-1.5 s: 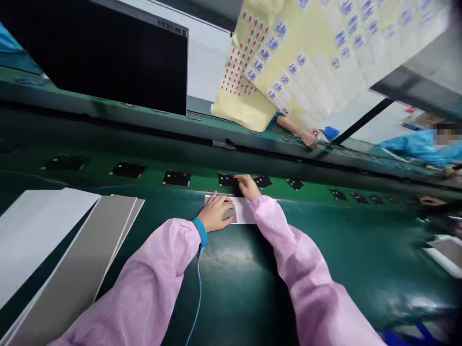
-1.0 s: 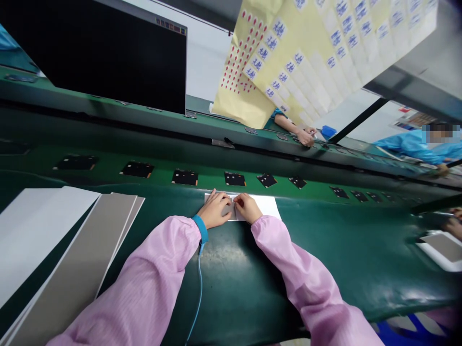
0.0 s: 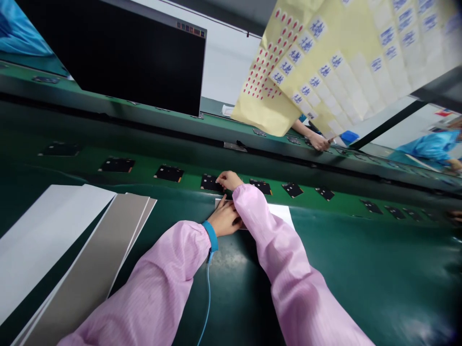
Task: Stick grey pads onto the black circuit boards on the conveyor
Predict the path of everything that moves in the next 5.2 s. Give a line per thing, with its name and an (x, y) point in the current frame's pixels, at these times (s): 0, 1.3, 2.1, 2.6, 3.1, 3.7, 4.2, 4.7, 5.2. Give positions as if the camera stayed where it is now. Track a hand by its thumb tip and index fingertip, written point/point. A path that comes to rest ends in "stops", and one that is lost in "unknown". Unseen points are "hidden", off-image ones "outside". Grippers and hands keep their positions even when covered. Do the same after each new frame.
small grey pad: hidden (245, 208) (247, 206) (212, 178) (219, 179) hidden hidden hidden hidden
small grey pad: hidden hidden hidden hidden hidden hidden (244, 214) (226, 185) (209, 177)
right hand: (218, 181)/(217, 183) (250, 206)/(247, 206) (250, 205)/(250, 208) (213, 178)/(213, 179) (222, 178)/(221, 176) (250, 198)/(245, 198) (246, 213)/(246, 215) (227, 183)/(227, 185) (211, 177)/(210, 179)

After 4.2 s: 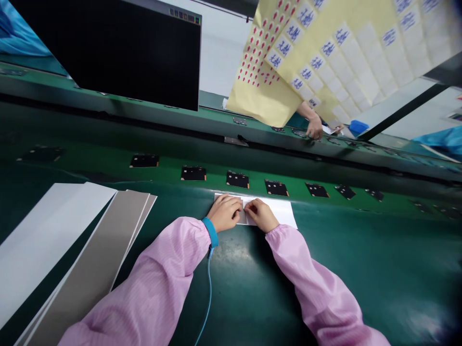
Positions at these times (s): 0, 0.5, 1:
small grey pad: (245, 210) (225, 180) (209, 173)
right hand: (247, 208)/(247, 210) (227, 178)/(226, 181) (211, 172)/(210, 174)

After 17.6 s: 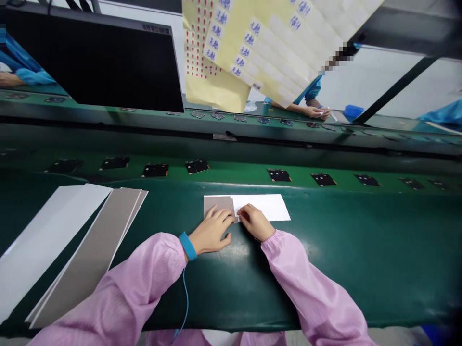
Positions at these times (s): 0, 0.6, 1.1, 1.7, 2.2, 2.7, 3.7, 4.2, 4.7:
small grey pad: (237, 216) (236, 217) (227, 179) (220, 166) (228, 164) hidden hidden hidden hidden
small grey pad: hidden hidden hidden hidden hidden (221, 205) (224, 197) (221, 172) (227, 173)
left hand: (230, 233)/(236, 222) (230, 236)/(238, 222) (231, 234)/(237, 220) (223, 220)/(228, 213) (220, 217)/(225, 212) (214, 213)/(218, 206) (214, 213)/(216, 211) (214, 212)/(217, 210) (215, 212)/(218, 208)
right hand: (243, 217)/(238, 216) (239, 215)/(239, 219) (228, 177)/(229, 179) (221, 166)/(221, 167) (230, 165)/(227, 165) (241, 173)/(235, 171) (226, 193)/(225, 196) (223, 170)/(222, 173) (233, 174)/(226, 174)

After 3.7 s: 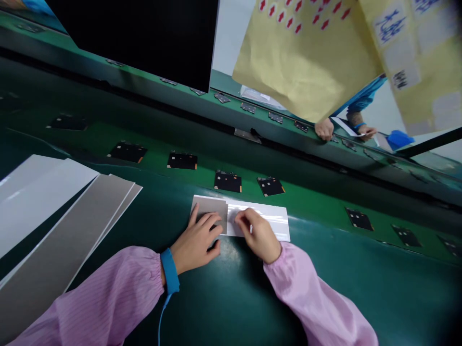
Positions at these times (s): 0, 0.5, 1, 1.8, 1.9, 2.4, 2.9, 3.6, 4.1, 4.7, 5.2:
small grey pad: (235, 221) (235, 180) (243, 184) hidden hidden hidden hidden hidden hidden hidden hidden
small grey pad: hidden hidden hidden (227, 206) (227, 206) (226, 173) (231, 174) hidden hidden hidden hidden
small grey pad: hidden hidden hidden hidden hidden hidden hidden (226, 211) (226, 210) (218, 177) (227, 178)
left hand: (218, 239)/(220, 236) (218, 238)/(222, 235) (218, 238)/(223, 231) (218, 239)/(226, 221) stops
right hand: (239, 217)/(236, 220) (238, 178)/(237, 181) (249, 187)/(241, 184) (231, 205)/(228, 208) (231, 205)/(228, 209) (228, 171)/(227, 174) (234, 173)/(233, 174) (238, 202)/(232, 202) (230, 210)/(228, 213) (220, 175)/(219, 178) (231, 179)/(228, 177)

